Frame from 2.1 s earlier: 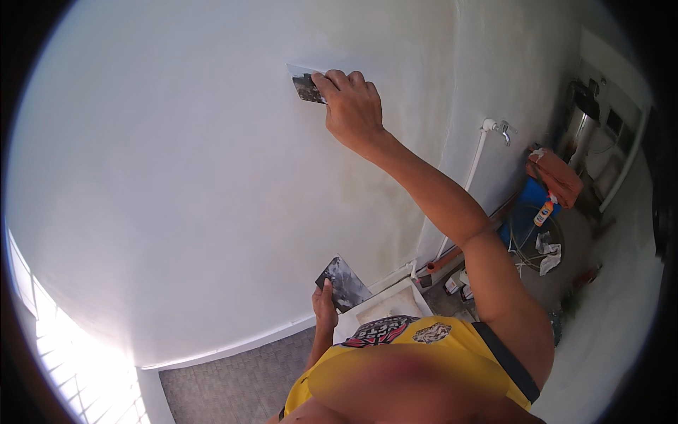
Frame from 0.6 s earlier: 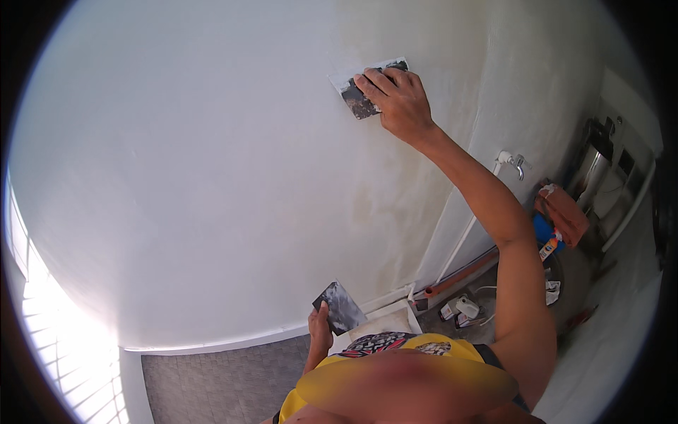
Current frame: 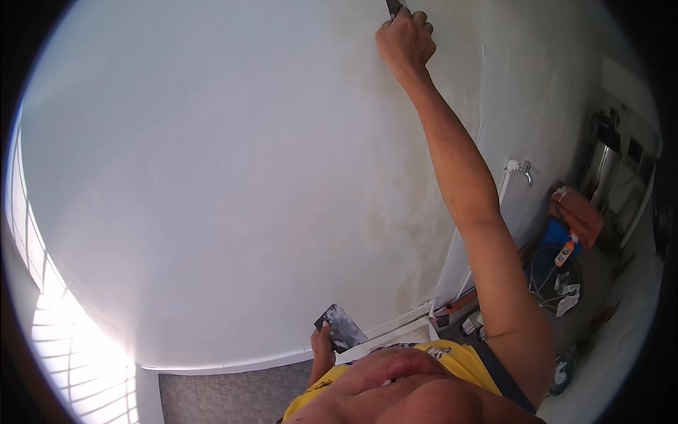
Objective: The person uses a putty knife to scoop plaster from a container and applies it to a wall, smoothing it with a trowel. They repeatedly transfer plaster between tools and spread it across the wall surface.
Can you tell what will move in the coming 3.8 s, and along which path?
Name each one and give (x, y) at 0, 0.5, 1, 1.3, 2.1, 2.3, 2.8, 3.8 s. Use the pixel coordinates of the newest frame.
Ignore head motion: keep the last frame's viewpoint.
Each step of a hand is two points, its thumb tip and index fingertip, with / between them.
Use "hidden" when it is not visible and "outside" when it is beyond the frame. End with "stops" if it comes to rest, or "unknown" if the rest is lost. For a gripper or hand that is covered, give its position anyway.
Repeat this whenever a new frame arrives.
metal plaster scraper blade: (394, 8) (486, 76) (314, 69) (455, 83) (356, 309) (394, 292) (432, 251) (452, 51)
metal plaster scraper blade: (340, 328) (347, 323) (349, 320) (340, 326) (344, 308) (342, 293) (361, 296) (326, 351)
left hand: (326, 323)/(331, 321) (330, 321)/(337, 316) (332, 317)/(340, 312) (324, 323)/(330, 318) (327, 299)/(339, 290) (326, 285)/(342, 275) (350, 308)/(354, 296) (317, 349)/(320, 346)
right hand: (390, 27)/(401, 21) (473, 88)/(480, 81) (326, 90)/(333, 64) (445, 101)/(454, 85) (352, 305)/(330, 293) (410, 295)/(388, 286) (442, 246)/(434, 236) (464, 64)/(454, 42)

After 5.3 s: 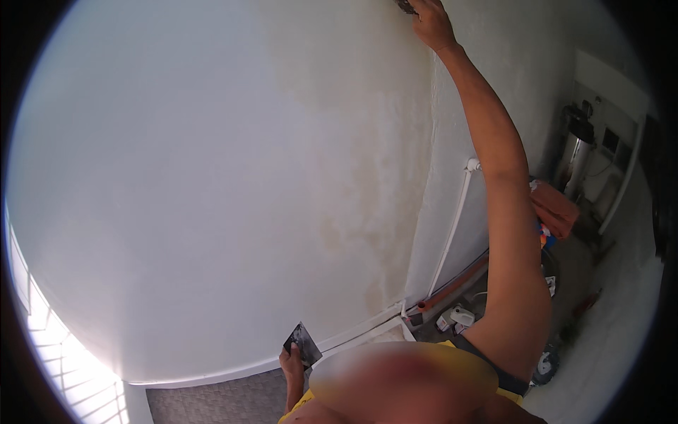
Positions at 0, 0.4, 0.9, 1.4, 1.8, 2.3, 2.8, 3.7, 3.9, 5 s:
metal plaster scraper blade: (406, 5) outside (418, 120) (392, 51) (384, 58) (373, 70) (447, 68) (377, 130) (445, 116) (399, 125)
metal plaster scraper blade: (302, 346) (304, 347) (313, 345) (312, 331) (300, 341) (302, 344) (292, 348) (305, 342) (296, 341) (293, 339)
left hand: (294, 343)/(299, 347) (295, 343)/(300, 348) (303, 343)/(307, 342) (302, 327)/(307, 327) (291, 338)/(295, 340) (291, 340)/(297, 340) (282, 344)/(287, 347) (295, 339)/(301, 343) (287, 338)/(292, 342) (282, 336)/(288, 339)
right hand: (418, 14)/outside (439, 8)/outside (431, 125)/(424, 105) (389, 76)/(400, 60) (421, 7)/outside (389, 78)/(368, 59) (434, 79)/(443, 74) (391, 136)/(372, 118) (436, 130)/(443, 116) (369, 9)/outside

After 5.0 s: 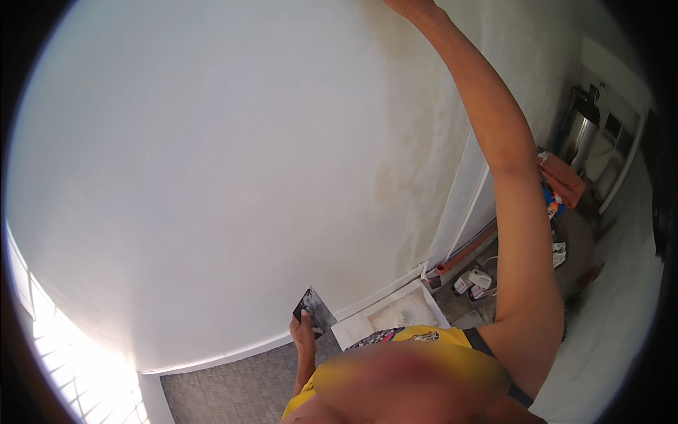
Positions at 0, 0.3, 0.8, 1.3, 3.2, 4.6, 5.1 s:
metal plaster scraper blade: (411, 91) (395, 95) outside (466, 64) (335, 32) (343, 156) (413, 266)
metal plaster scraper blade: (314, 312) (318, 315) (333, 304) (316, 307) (317, 300) (316, 289) (356, 264)
left hand: (303, 310)/(309, 312) (308, 312)/(314, 316) (322, 301)/(327, 304) (306, 304)/(310, 308) (305, 301)/(307, 297) (299, 285)/(309, 277) (333, 259)/(347, 248)
right hand: outside (409, 93)/(387, 76) outside (452, 74)/(460, 61) (346, 58)/(354, 31) (345, 177)/(335, 152) (413, 275)/(403, 263)

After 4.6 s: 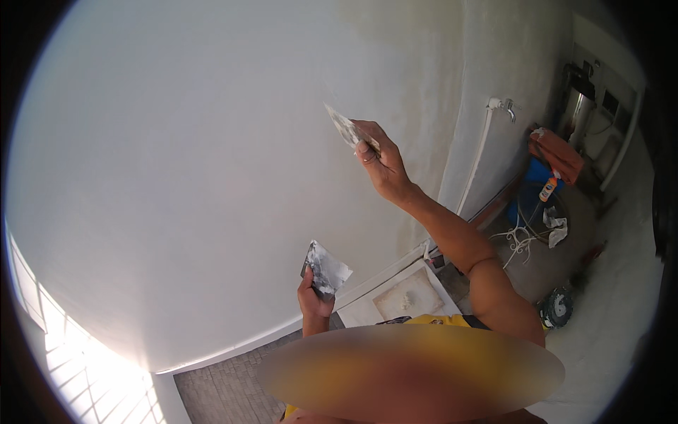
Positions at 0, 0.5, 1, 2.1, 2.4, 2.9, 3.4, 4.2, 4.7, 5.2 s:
metal plaster scraper blade: (351, 130) (421, 239) (459, 261) (453, 304) (433, 306) (416, 297) (412, 288) (414, 289) stops
metal plaster scraper blade: (325, 270) (365, 240) (410, 268) (366, 319) (415, 330) (390, 296) (383, 301) (385, 295) stops
left hand: (308, 267)/(318, 258) (342, 237)/(354, 226) (403, 272)/(405, 261) (354, 320)/(361, 314) (401, 327)/(403, 327) (380, 295)/(383, 294) (373, 300)/(375, 297) (374, 293)/(377, 291) stops
right hand: (353, 152)/(343, 127) (422, 248)/(411, 237) (465, 251)/(454, 253) (462, 306)/(455, 302) (436, 307)/(428, 306) (419, 296)/(413, 298) (415, 287)/(411, 292) (417, 288)/(413, 292) (421, 298)/(417, 297) (418, 290)/(414, 294)

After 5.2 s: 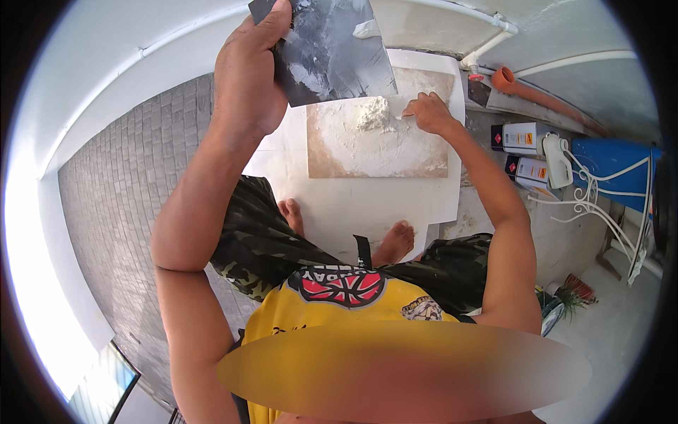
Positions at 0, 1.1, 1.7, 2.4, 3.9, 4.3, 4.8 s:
metal plaster scraper blade: (413, 110) (411, 114) (408, 107) (408, 118) (423, 94) (422, 98) (425, 131)
metal plaster scraper blade: (329, 47) (330, 50) (327, 52) (331, 53) (369, 50) (362, 55) (357, 59)
left hand: (273, 5)/(300, 8) (270, 0)/(296, 8) (264, 2)/(289, 7) (273, 2)/(294, 8) (345, 15)/(356, 24) (343, 15)/(346, 26) (337, 16)/(348, 22)
right hand: (416, 111)/(402, 112) (412, 116)/(401, 117) (413, 116)/(401, 115) (410, 130)/(403, 126) (404, 104)/(390, 98) (409, 117)/(400, 114) (414, 142)/(405, 143)

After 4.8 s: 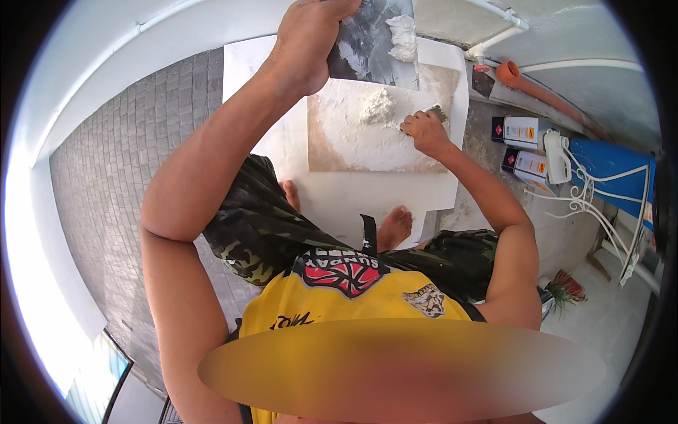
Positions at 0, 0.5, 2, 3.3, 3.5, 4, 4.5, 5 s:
metal plaster scraper blade: (428, 118) (424, 105) (448, 84) (594, 139) hidden hidden hidden hidden
metal plaster scraper blade: (374, 38) (373, 33) (365, 17) hidden hidden hidden hidden hidden
right hand: (416, 128)/(407, 128) (412, 119)/(406, 112) (456, 100)/(441, 84) (614, 142)/(600, 100) unknown

